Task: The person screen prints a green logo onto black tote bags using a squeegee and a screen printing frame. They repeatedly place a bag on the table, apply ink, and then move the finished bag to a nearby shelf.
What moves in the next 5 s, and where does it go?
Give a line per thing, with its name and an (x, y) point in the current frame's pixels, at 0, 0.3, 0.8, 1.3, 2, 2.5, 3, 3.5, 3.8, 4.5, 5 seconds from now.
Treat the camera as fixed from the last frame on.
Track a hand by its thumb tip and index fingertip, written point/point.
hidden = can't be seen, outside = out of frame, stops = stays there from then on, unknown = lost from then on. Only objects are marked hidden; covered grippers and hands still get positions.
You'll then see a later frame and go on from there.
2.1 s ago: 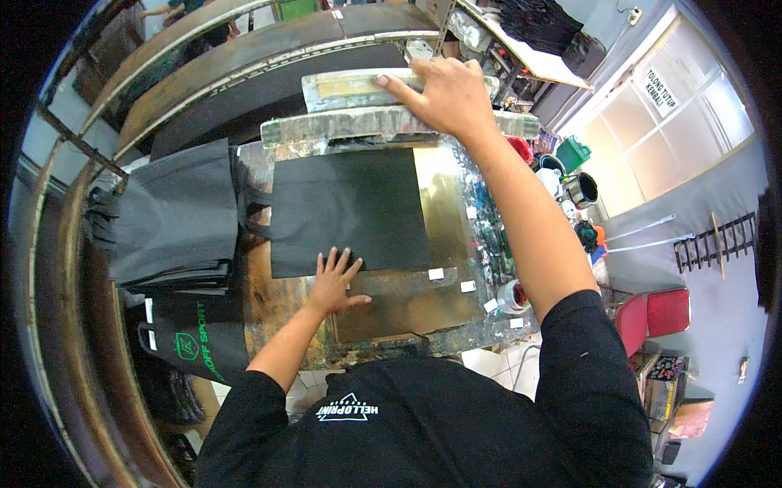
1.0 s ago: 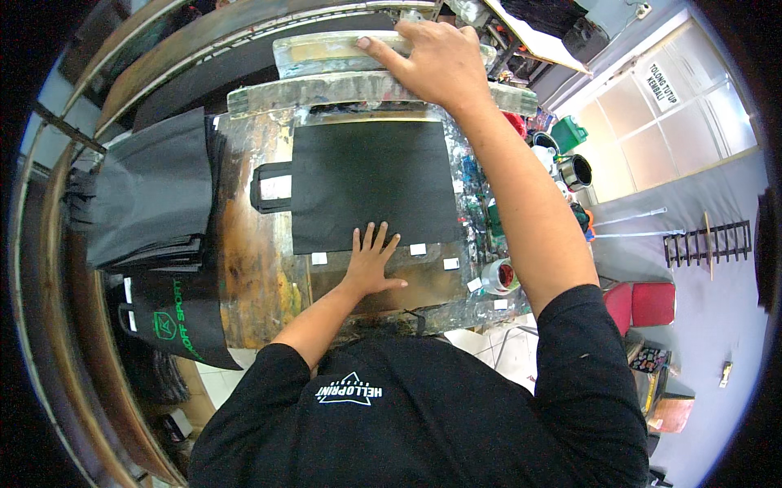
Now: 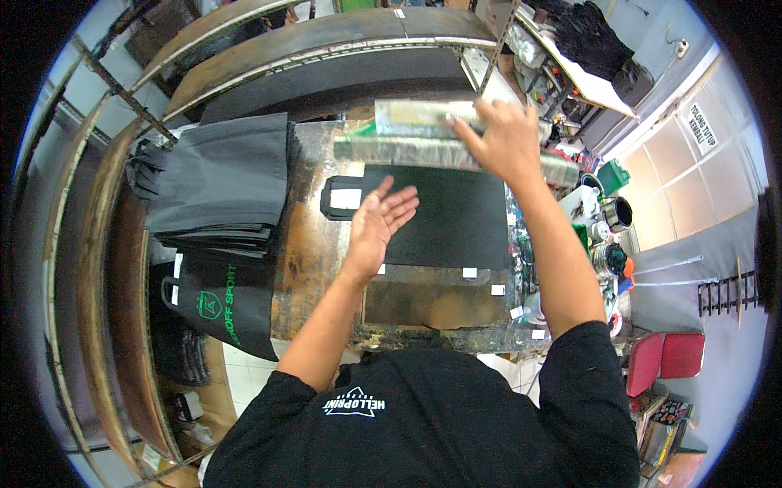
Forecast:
screen printing frame with green mesh: (450, 152) (440, 185) (437, 203) stops
squeegee: (455, 121) (443, 213) (437, 233) (440, 245) (433, 187) (427, 143) (430, 144) (430, 149) (429, 152) (430, 190) (433, 239)
left hand: (371, 202)/(392, 186) (343, 235)/(376, 239) (356, 259)/(381, 266) (357, 259)/(382, 267) (359, 265)/(381, 273) (355, 265)/(374, 282) (394, 245)/(388, 277) (413, 154)/(399, 140) (416, 156)/(395, 147) (416, 195)/(394, 185) (417, 247)/(395, 234)
right hand: (452, 124)/(480, 115) (452, 230)/(465, 202) (457, 241)/(452, 226) (457, 259)/(457, 236) (449, 187)/(445, 179) (438, 150)/(433, 129) (444, 146)/(439, 135) (457, 159)/(457, 149) (458, 164)/(458, 152) (462, 201)/(461, 188) (468, 253)/(466, 238)

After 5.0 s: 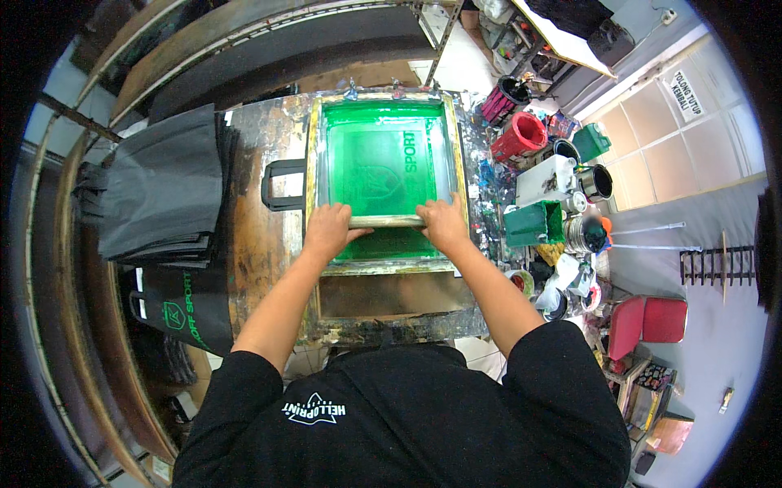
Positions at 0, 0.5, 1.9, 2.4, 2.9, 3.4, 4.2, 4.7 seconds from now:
screen printing frame with green mesh: (385, 183) (385, 183) (385, 179) (384, 169) (398, 113) (390, 89) (392, 82) (391, 83)
squeegee: (385, 221) (388, 247) (384, 247) (387, 221) (383, 73) (378, 43) stops
black tote bag: (283, 185) (283, 185) (283, 185) (283, 185) (283, 185) (283, 185) (386, 181) (370, 217)
left hand: (367, 232)/(343, 220) (366, 260)/(346, 245) (337, 277)/(313, 246) (332, 258)/(298, 221) (290, 154)/(253, 131) (323, 249)/(293, 242) (330, 218)/(321, 202) (306, 265)/(293, 248)
right hand: (426, 232)/(423, 216) (427, 260)/(424, 239) (400, 258)/(392, 241) (402, 233)/(403, 208) (374, 77)/(416, 63) (366, 44)/(413, 32) (392, 31)/(427, 16) (390, 34)/(428, 20)

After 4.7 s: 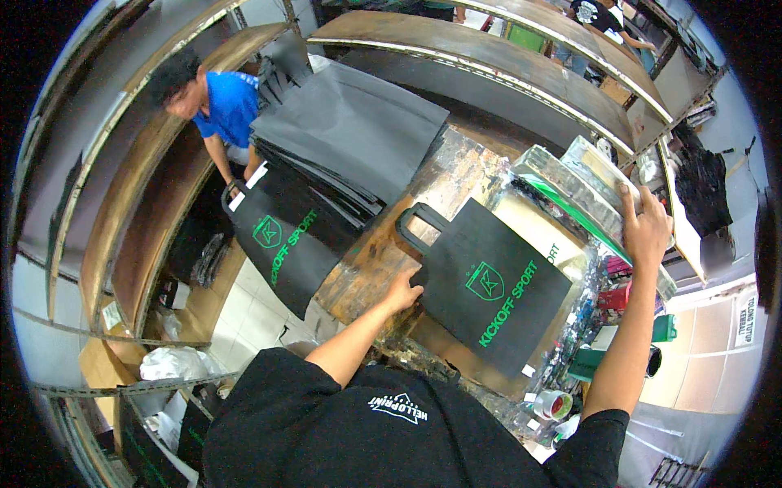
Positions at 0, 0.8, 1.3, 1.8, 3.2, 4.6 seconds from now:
screen printing frame with green mesh: (584, 207) (575, 207) (582, 208) (585, 215) (574, 212) (565, 211)
squeegee: (608, 181) (618, 186) (614, 184) (604, 190) (620, 193) (616, 209)
black tote bag: (491, 287) (489, 289) (491, 288) (485, 302) (302, 262) (295, 241)
left hand: (422, 286)/(421, 266) (426, 295)/(420, 276) (424, 297)/(416, 278) (416, 319)/(408, 304) (232, 243)/(238, 244) (256, 269)/(268, 279)
right hand: (624, 190)/(640, 191) (633, 195)/(647, 192) (620, 189)/(636, 188) (615, 188)/(630, 190) (633, 204)/(648, 203) (627, 213)/(639, 218)

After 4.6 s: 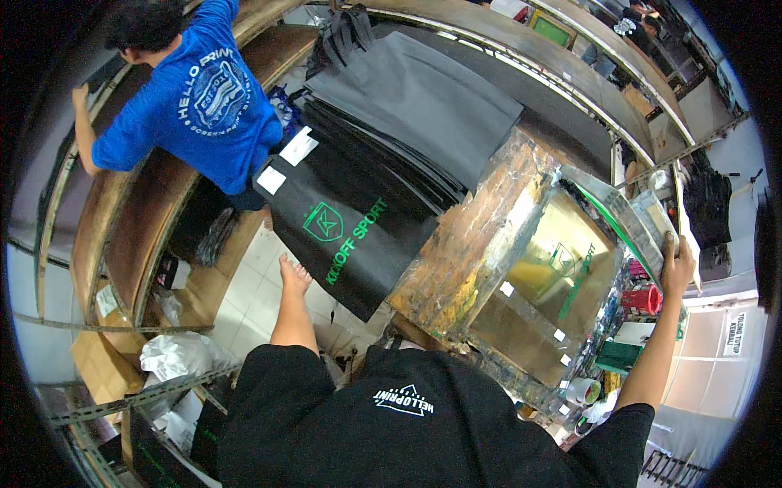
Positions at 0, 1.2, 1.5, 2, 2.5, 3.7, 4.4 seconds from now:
screen printing frame with green mesh: (617, 222) (655, 237) stops
squeegee: (660, 228) (670, 218) (670, 217) (669, 218) (670, 218) (666, 205) (668, 214)
black tote bag: (422, 107) (422, 107) (436, 105) (498, 192) (544, 233) (586, 262) hidden
left hand: (282, 251)/(292, 261) (450, 184)/(452, 164) (459, 181)/(457, 176) (520, 283)/(520, 277) (522, 319)/(531, 282) (538, 343)/(550, 305) unknown
right hand: (671, 235)/(675, 239) (674, 217)/(678, 228) (673, 217)/(677, 228) (673, 217)/(677, 230) (673, 218)/(678, 232) (672, 211)/(677, 220) (671, 217)/(676, 221)

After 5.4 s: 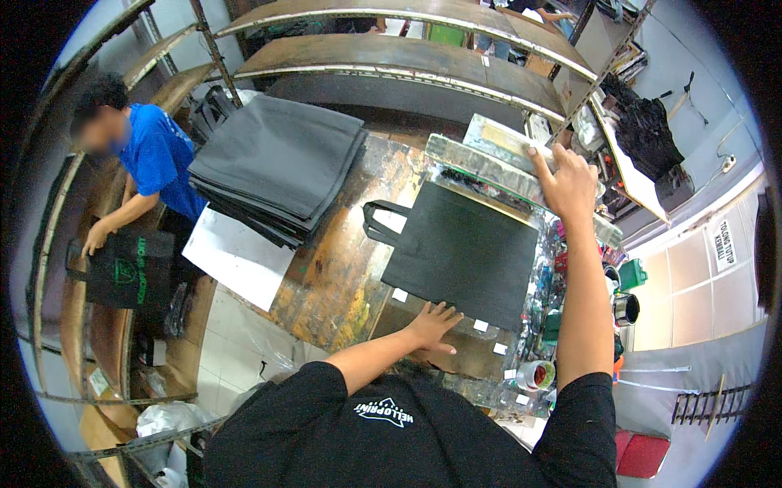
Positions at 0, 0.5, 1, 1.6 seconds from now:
screen printing frame with green mesh: (513, 179) (502, 222) (470, 241) (471, 243)
squeegee: (525, 150) (518, 201) (467, 270) (465, 277)
left hand: (456, 351)/(460, 312) (437, 226)/(451, 220) (396, 268)/(405, 279) (400, 277)/(404, 292)
right hand: (533, 154)/(555, 162) (518, 204)/(541, 198) (480, 293)/(493, 267) (478, 300)/(487, 272)

